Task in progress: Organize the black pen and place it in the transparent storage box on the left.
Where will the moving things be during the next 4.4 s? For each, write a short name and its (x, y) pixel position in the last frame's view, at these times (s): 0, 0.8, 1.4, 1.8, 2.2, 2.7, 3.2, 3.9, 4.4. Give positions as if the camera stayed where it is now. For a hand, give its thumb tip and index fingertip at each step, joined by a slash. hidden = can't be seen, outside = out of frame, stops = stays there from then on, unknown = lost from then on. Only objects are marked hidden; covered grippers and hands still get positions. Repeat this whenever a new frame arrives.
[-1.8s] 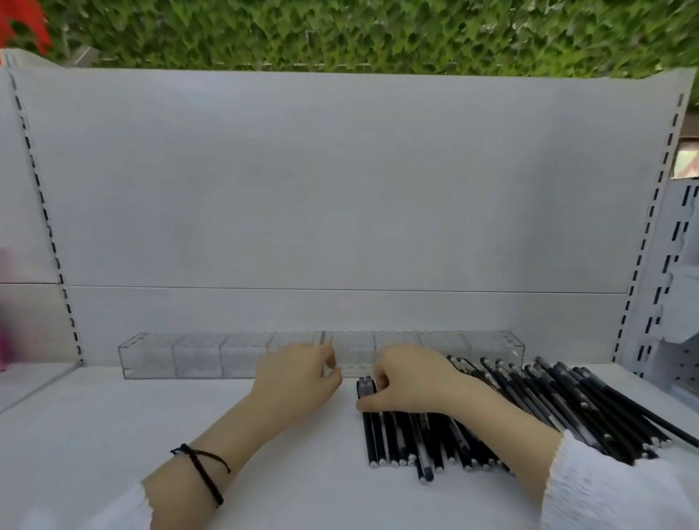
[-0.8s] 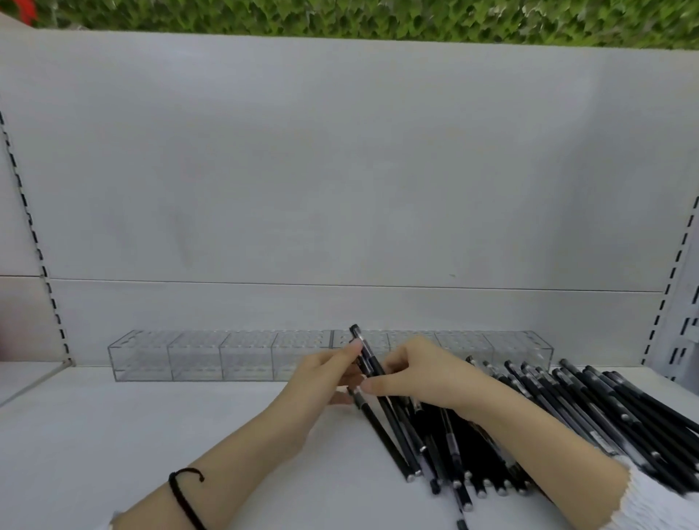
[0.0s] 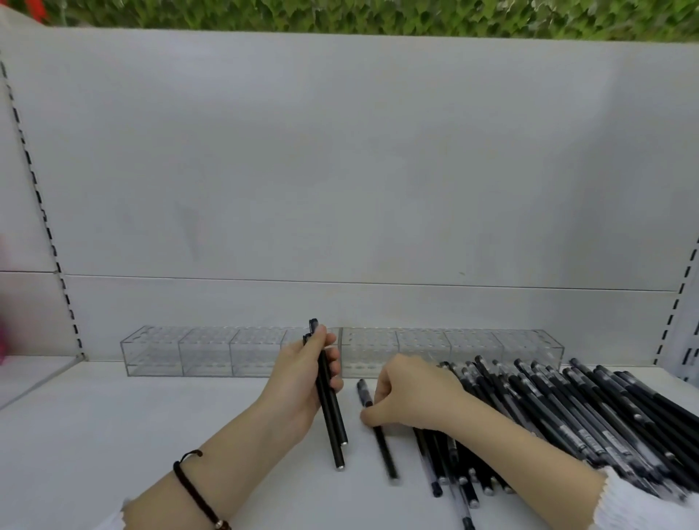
bunch of black pens: (328, 393) (384, 388) (360, 412) (363, 415) (367, 420) (364, 416) (365, 415) (350, 394) (353, 398)
left hand: (325, 325)/(336, 340) (379, 322)/(394, 328) (376, 343)/(383, 355) (377, 347)/(389, 360) (374, 347)/(390, 361) (366, 345)/(383, 360) (363, 344)/(381, 360) (349, 318)/(361, 347) (362, 323)/(365, 350)
right hand: (363, 413)/(383, 408) (392, 355)/(403, 368) (409, 387)/(425, 384) (407, 393)/(411, 399) (406, 383)/(424, 384) (404, 400)/(419, 393) (391, 399)/(404, 397) (388, 370)/(409, 381) (375, 407)/(403, 398)

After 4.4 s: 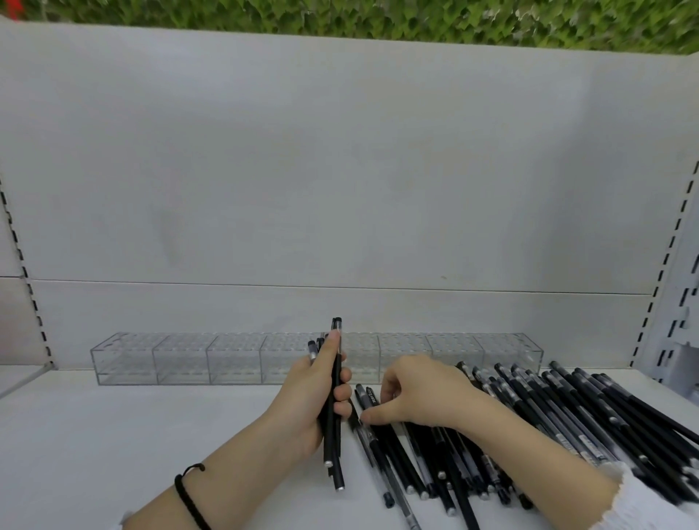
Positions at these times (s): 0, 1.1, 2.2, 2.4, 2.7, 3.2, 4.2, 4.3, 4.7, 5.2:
bunch of black pens: (331, 407) (327, 406) (352, 411) (346, 408) (345, 406) (346, 406) (342, 407) (344, 410) (350, 413) (344, 408)
left hand: (342, 329)/(345, 357) (335, 335)/(342, 355) (371, 349)/(374, 367) (380, 340)/(376, 363) (373, 349)/(380, 365) (374, 350)/(381, 366) (364, 349)/(368, 367) (369, 352)/(382, 367) (380, 363)/(397, 377) (379, 351)/(375, 370)
right hand: (355, 415)/(384, 404) (360, 403)/(390, 389) (357, 334)/(376, 355) (371, 324)/(384, 349) (392, 396)/(427, 395) (378, 414)/(404, 404) (376, 342)/(387, 350) (375, 337)/(382, 345) (366, 343)/(370, 349) (381, 418)/(401, 419)

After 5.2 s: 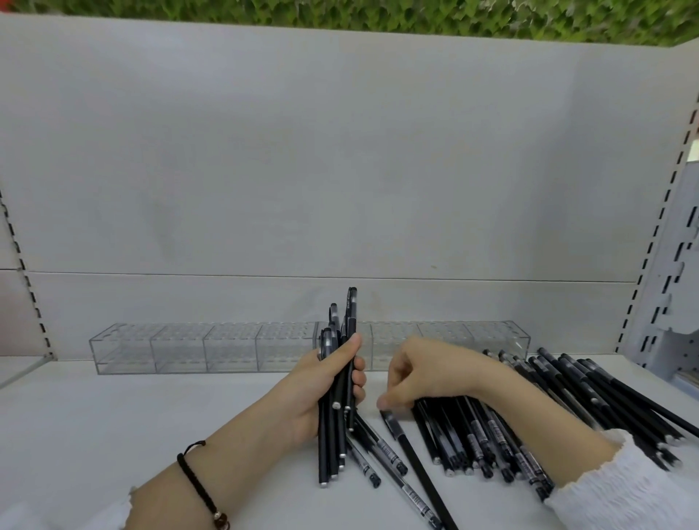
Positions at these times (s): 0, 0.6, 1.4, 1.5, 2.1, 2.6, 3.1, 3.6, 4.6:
bunch of black pens: (336, 391) (339, 394) (341, 398) (341, 398) (340, 394) (344, 396) (358, 391) (367, 387) (358, 389)
left hand: (370, 337)/(367, 355) (368, 345)/(368, 358) (376, 345)/(366, 357) (375, 350)/(369, 361) (368, 340)/(366, 356) (368, 349)/(379, 362) (385, 336)/(388, 357) (403, 336)/(391, 358) (389, 343)/(381, 358)
right hand: (373, 401)/(392, 402) (371, 358)/(392, 368) (379, 361)/(397, 371) (383, 378)/(401, 384) (377, 378)/(398, 379) (361, 335)/(373, 345) (396, 350)/(409, 356) (415, 369)/(428, 382) (392, 366)/(406, 370)

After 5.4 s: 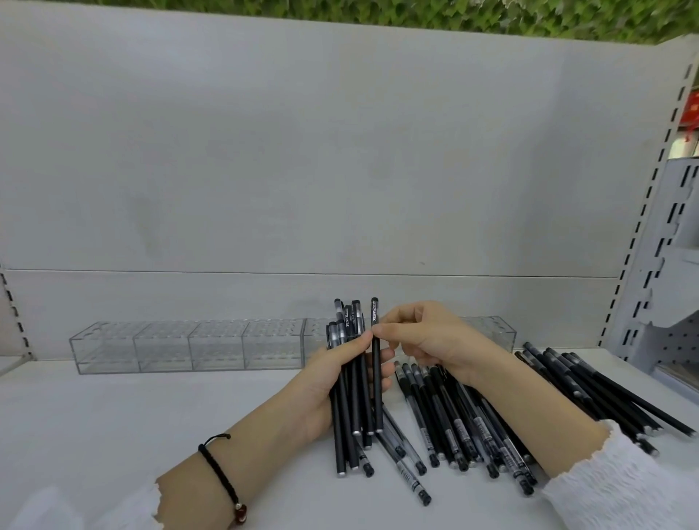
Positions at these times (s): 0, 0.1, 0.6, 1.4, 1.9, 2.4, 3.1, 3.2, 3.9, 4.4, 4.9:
bunch of black pens: (349, 388) (352, 388) (351, 388) (351, 388) (348, 385) (348, 386) (346, 385) (344, 385) (358, 380) (348, 363) (276, 379)
left hand: (380, 334)/(395, 354) (381, 333)/(393, 354) (390, 345)/(376, 352) (388, 346)/(379, 359) (384, 338)/(370, 357) (384, 336)/(370, 356) (378, 334)/(369, 356) (372, 334)/(368, 353) (384, 335)/(394, 346) (394, 335)/(384, 328) (320, 376)/(318, 343)
right hand: (370, 328)/(375, 333) (370, 329)/(373, 333) (408, 368)/(417, 368) (386, 392)/(419, 378) (381, 393)/(411, 377) (380, 394)/(399, 381) (379, 383)/(395, 378) (374, 363)/(392, 360) (369, 311)/(372, 320) (362, 293)/(372, 268) (298, 309)/(285, 284)

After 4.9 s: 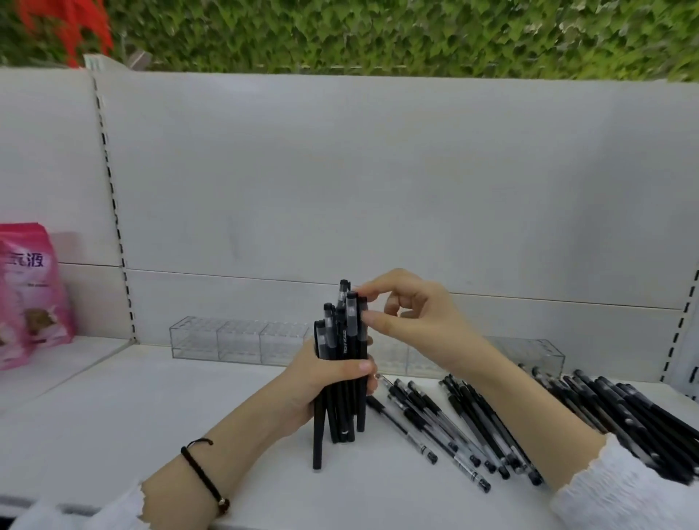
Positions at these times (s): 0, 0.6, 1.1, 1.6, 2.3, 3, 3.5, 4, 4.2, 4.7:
bunch of black pens: (341, 369) (356, 362) (354, 351) (351, 349) (353, 364) (179, 378) (158, 386) (136, 378) stops
left hand: (378, 371)/(374, 345) (390, 360)/(378, 343) (389, 342)/(373, 318) (387, 344)/(378, 309) (382, 356)/(373, 332) (176, 373)/(159, 350) (196, 356)/(171, 336) (344, 393)/(342, 370) (407, 390)/(401, 370) (481, 371)/(469, 355)
right hand: (362, 313)/(353, 291) (361, 305)/(354, 289) (368, 301)/(365, 276) (379, 294)/(370, 282) (376, 300)/(376, 293) (275, 400)/(274, 385) (293, 399)/(291, 383) (394, 390)/(384, 371) (456, 386)/(442, 365) (513, 377)/(499, 366)

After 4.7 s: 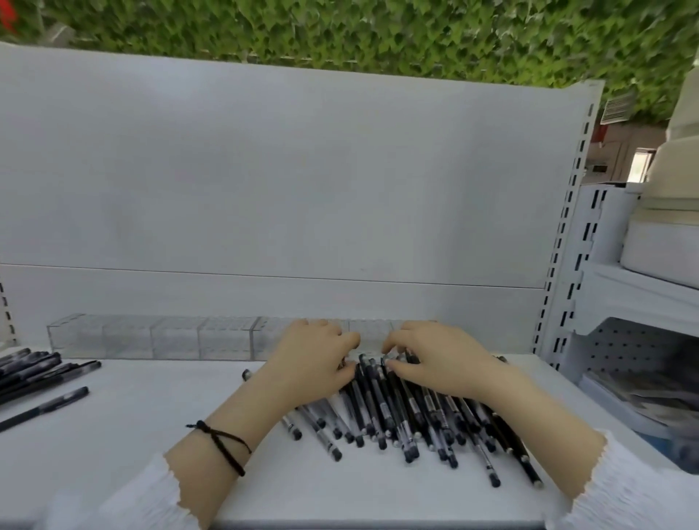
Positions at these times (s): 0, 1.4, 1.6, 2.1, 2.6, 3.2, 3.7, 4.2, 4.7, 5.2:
small bunch of black pens: hidden (350, 400) (350, 401) (339, 373) (304, 352) (294, 370) (337, 351) (322, 368) (319, 366) (315, 362)
left hand: (359, 351)/(355, 337) (309, 364)/(328, 361) (309, 353)/(321, 353) (309, 331)/(316, 339) (292, 306)/(305, 321) (299, 312)/(310, 333) (331, 300)/(351, 319) (328, 311)/(336, 333) (318, 307)/(333, 329) (319, 306)/(332, 327)
right hand: (384, 354)/(377, 346) (346, 369)/(345, 368) (334, 380)/(348, 376) (328, 364)/(341, 363) (324, 362)/(330, 370) (326, 352)/(336, 350) (354, 315)/(363, 323) (348, 378)/(369, 374) (342, 373)/(358, 372) (350, 371)/(364, 364)

